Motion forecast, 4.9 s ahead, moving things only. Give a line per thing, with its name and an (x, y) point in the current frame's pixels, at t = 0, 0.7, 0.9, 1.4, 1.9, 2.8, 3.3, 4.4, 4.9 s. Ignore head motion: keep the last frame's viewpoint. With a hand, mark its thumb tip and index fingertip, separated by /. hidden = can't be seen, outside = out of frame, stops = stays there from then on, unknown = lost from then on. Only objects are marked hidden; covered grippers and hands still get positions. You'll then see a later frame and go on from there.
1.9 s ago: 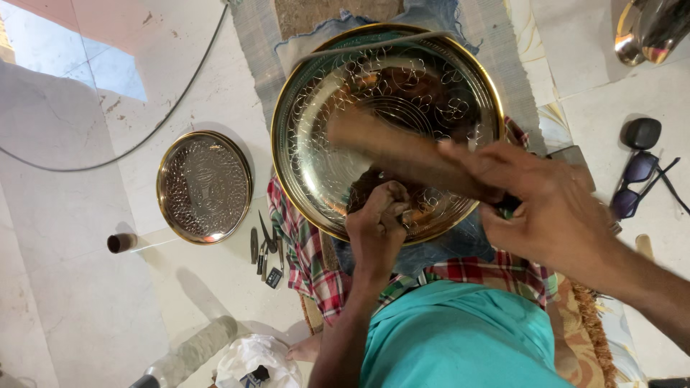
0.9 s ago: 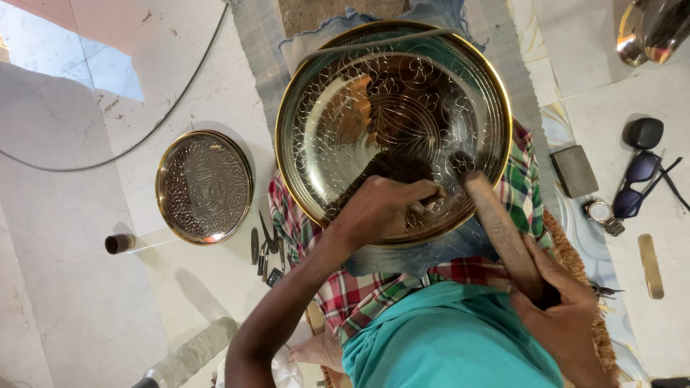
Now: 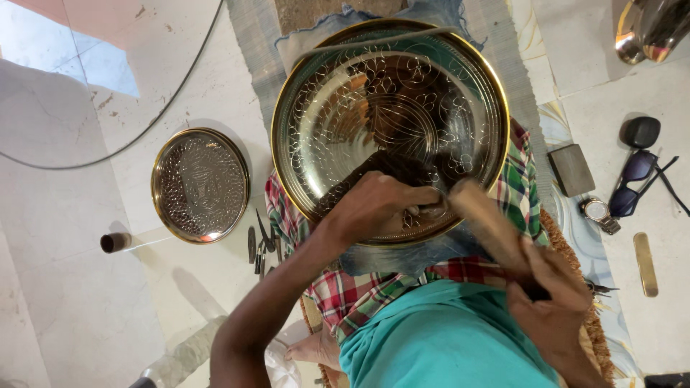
wooden mallet stick: (512, 253) (478, 189) (479, 186) (478, 197) (466, 163) (505, 260) (510, 239) (504, 183) (482, 184)
small metal engraving chisel: (431, 206) (402, 199) (401, 197) (390, 195) (391, 197) (428, 193) (425, 191) (386, 206) (387, 191)
left hand: (411, 210)/(437, 202) (393, 210)/(406, 184) (389, 209)/(402, 188) (385, 188)/(392, 184) (381, 193)/(392, 186) (395, 193)/(443, 186) (399, 200)/(435, 188) (384, 202)/(388, 181) (379, 187)/(385, 175)
right hand: (516, 275)/(539, 237) (507, 225)/(470, 170) (506, 221)/(472, 163) (497, 232)/(483, 169) (505, 193)/(450, 148) (500, 287)/(514, 239) (514, 264)/(531, 219) (504, 210)/(455, 150) (494, 217)/(458, 150)

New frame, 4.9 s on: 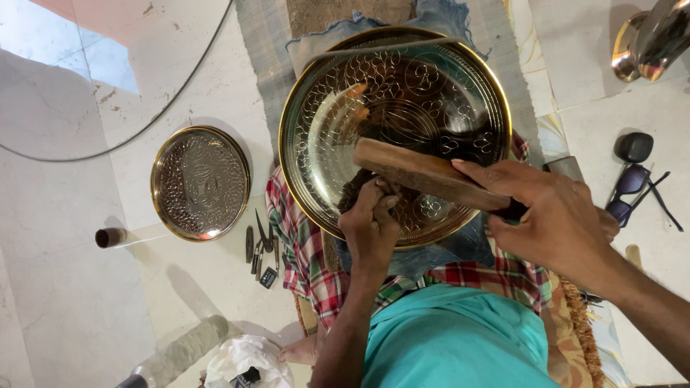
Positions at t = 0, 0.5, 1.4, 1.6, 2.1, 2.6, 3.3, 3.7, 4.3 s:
wooden mallet stick: (482, 192) (482, 188) (536, 219) (513, 256) (513, 279) (500, 253) (492, 180) (498, 174) (479, 175)
small metal engraving chisel: (388, 195) (404, 190) (395, 192) (409, 196) (433, 210) (418, 207) (387, 211) (379, 220) (378, 216)
left hand: (380, 191)/(386, 179) (389, 196)/(406, 177) (385, 183)/(403, 177) (398, 200)/(419, 186) (395, 213)/(442, 205) (395, 209)/(435, 197) (384, 220)/(387, 199) (381, 217)/(382, 210) (377, 212)/(378, 203)
right hand: (493, 224)/(459, 158) (506, 226)/(484, 160) (520, 255)/(539, 200) (499, 278)/(520, 232) (502, 297)/(526, 257) (508, 275)/(525, 233) (526, 209)/(469, 155) (506, 208)/(433, 156) (497, 205)/(436, 147)

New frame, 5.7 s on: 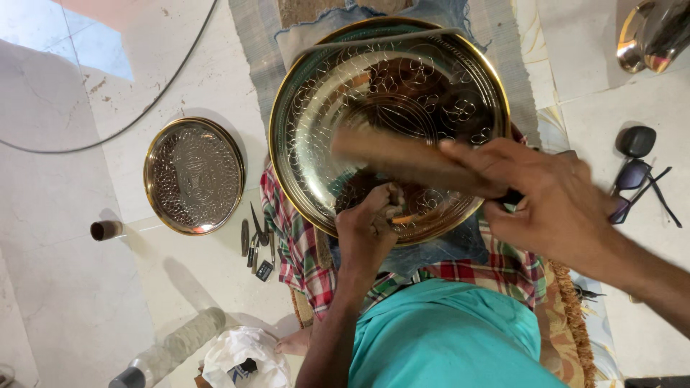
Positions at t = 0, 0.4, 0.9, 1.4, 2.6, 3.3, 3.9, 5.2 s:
wooden mallet stick: (469, 176) (474, 196) (508, 247) (502, 233) (463, 164) (486, 194) (508, 212) (458, 178)
small metal engraving chisel: (392, 200) (377, 204) (404, 193) (404, 193) (375, 209) (384, 206) (398, 192) (383, 198)
left hand: (377, 211)/(394, 190) (377, 202)/(387, 199) (373, 205)/(406, 180) (380, 199)/(411, 184) (370, 210)/(373, 199) (375, 209)/(387, 193) (377, 212)/(398, 183) (381, 207)/(377, 184)
right hand: (500, 206)/(456, 140) (498, 225)/(459, 164) (495, 275)/(515, 222) (517, 260)/(524, 209) (493, 195)/(410, 147) (511, 223)/(470, 164) (513, 242)/(511, 189) (481, 211)/(441, 143)

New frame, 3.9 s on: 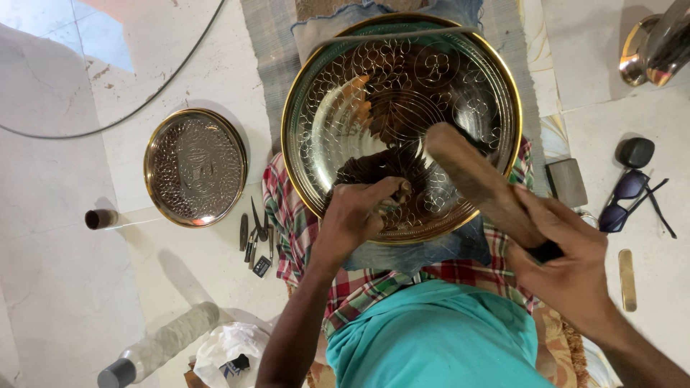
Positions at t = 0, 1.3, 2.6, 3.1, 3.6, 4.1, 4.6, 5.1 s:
wooden mallet stick: (510, 216) (464, 178) (574, 228) (568, 246) (537, 245) (536, 238) (534, 254) (531, 237)
small metal engraving chisel: (401, 192) (387, 196) (353, 156) (464, 162) (473, 181) (481, 200) (473, 209) (472, 200)
left hand: (380, 211)/(402, 183) (384, 205)/(381, 182) (374, 181)/(365, 161) (439, 169)/(479, 149) (449, 175)/(486, 175) (471, 185)/(486, 198) (457, 199)/(460, 201) (463, 182)/(463, 190)
right hand: (514, 246)/(514, 192) (485, 212)/(449, 143) (546, 244)/(552, 232) (518, 268)/(532, 261) (514, 244)/(525, 244) (520, 230)/(536, 220) (514, 214)/(521, 216) (515, 226)/(531, 222)

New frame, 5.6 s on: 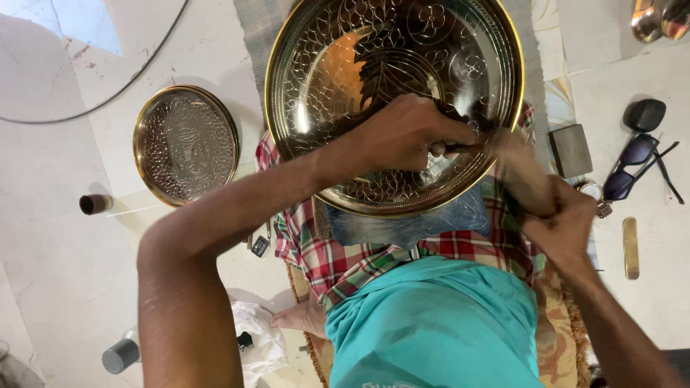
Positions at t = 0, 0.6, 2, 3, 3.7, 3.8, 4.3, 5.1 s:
wooden mallet stick: (542, 199) (544, 130) (530, 218) (528, 231) (548, 208) (522, 201) (524, 118) (557, 190)
small metal engraving chisel: (464, 149) (431, 129) (468, 147) (465, 169) (442, 145) (429, 140) (403, 137) (435, 137)
left hand: (428, 143)/(476, 146) (408, 150)/(435, 117) (435, 145)/(468, 145) (443, 151)/(459, 163) (415, 144)/(457, 136) (406, 144)/(444, 127) (393, 150)/(408, 126) (404, 149)/(441, 126)
right hand: (521, 213)/(527, 191) (563, 171)/(571, 151) (509, 234)/(548, 191) (497, 234)/(528, 209) (519, 227)/(563, 174) (523, 232)/(532, 170) (533, 166)/(520, 120) (529, 205)/(573, 145)

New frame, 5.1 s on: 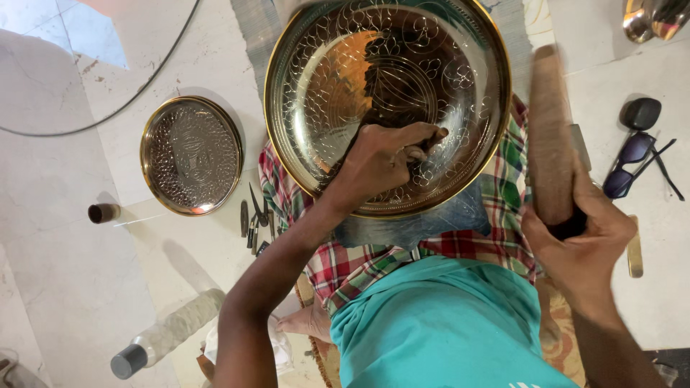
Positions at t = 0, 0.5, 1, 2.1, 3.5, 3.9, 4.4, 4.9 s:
wooden mallet stick: (555, 189) (523, 229) (515, 244) (511, 136) (527, 238) (538, 227) (513, 161) (532, 146)
small metal engraving chisel: (433, 140) (446, 156) (454, 167) (408, 145) (443, 166) (436, 160) (407, 152) (394, 155)
left hand: (404, 152)/(439, 129) (418, 158)/(449, 153) (433, 164)/(459, 166) (389, 158)/(407, 135) (420, 166)/(446, 163) (414, 166)/(447, 156) (388, 167)/(408, 139) (382, 167)/(396, 144)
right hand: (527, 204)/(569, 144) (509, 247)/(537, 197) (499, 258)/(524, 216) (526, 173)/(503, 100) (505, 245)/(535, 219) (513, 234)/(541, 206) (518, 187)/(511, 115) (546, 179)/(484, 122)

